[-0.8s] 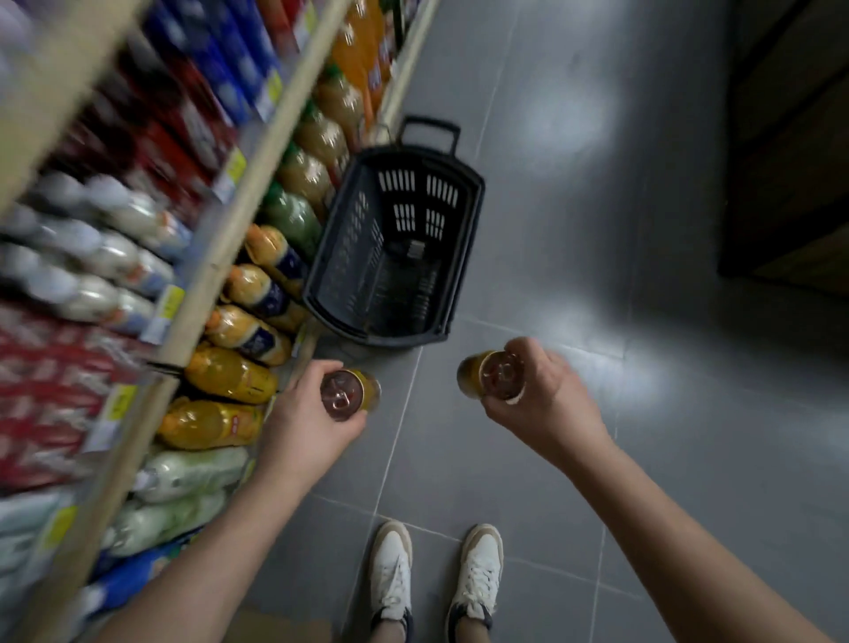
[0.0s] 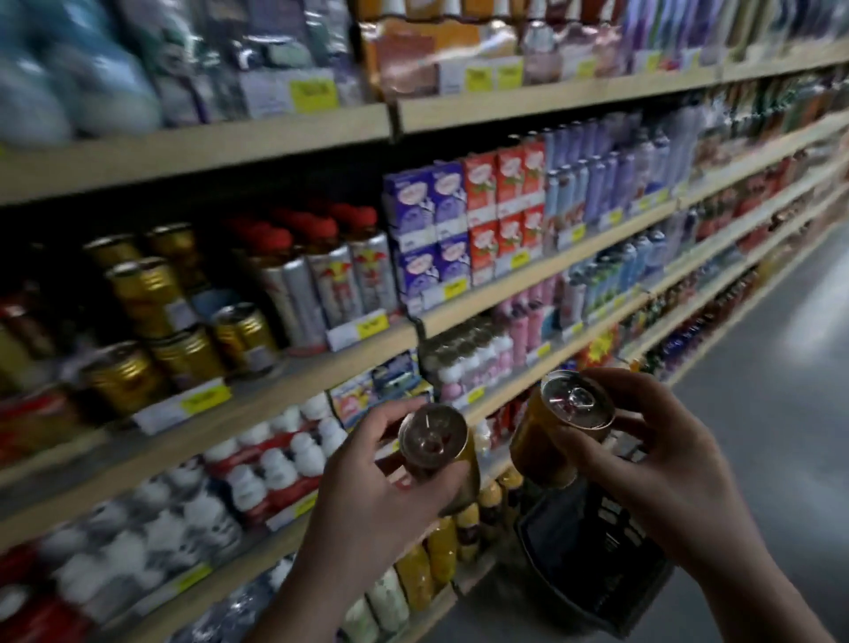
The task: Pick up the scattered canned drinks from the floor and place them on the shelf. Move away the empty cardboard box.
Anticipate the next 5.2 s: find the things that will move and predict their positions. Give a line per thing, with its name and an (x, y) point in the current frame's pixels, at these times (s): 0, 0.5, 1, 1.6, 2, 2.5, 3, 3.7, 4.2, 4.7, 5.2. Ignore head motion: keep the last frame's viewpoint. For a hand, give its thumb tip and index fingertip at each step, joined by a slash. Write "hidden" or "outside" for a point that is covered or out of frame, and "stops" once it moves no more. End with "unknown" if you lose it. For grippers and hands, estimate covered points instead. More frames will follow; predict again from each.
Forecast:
gold drink can: (439, 455) (264, 410) (121, 373) (126, 322) (132, 321) (114, 323) (108, 326) (105, 325) (105, 325) hidden hidden
gold drink can: (560, 427) (323, 382) (171, 332) (229, 315) (250, 307) (199, 275) (222, 282) (173, 286) hidden hidden hidden
left hand: (463, 467)/(428, 406) (209, 413)/(174, 352) (49, 347)/outside (88, 286)/(32, 262) (97, 290)/(58, 267) (59, 296)/(13, 257) (14, 315)/outside outside outside outside outside
right hand: (563, 446)/(580, 378) (319, 386)/(334, 331) (156, 328)/(195, 276) (226, 318)/(241, 261) (240, 310)/(260, 256) (173, 262)/(208, 222) (200, 275)/(230, 241) (154, 320)/(175, 263) outside outside outside

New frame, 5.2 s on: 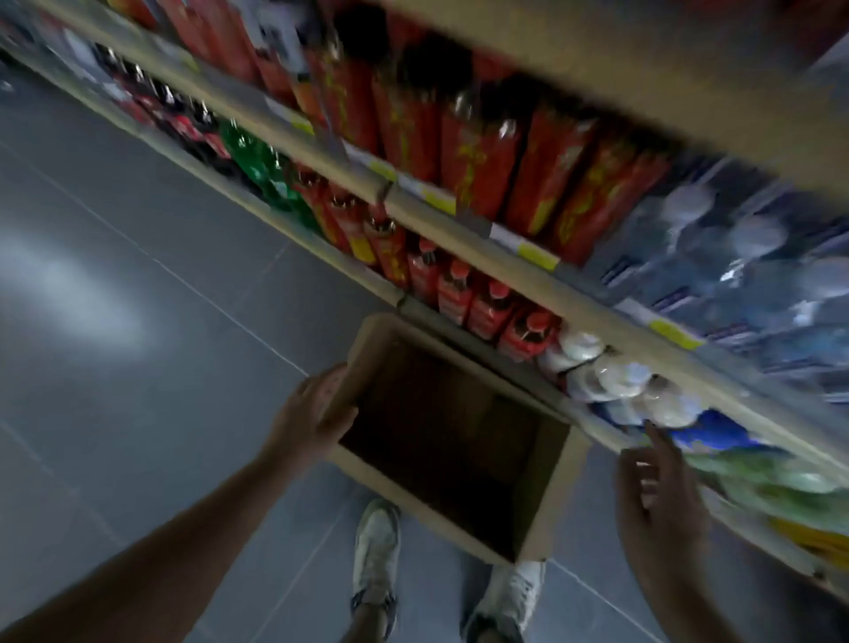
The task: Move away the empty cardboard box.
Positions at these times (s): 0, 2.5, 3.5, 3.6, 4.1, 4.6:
open brown cardboard box: (451, 440) hidden hidden hidden hidden outside

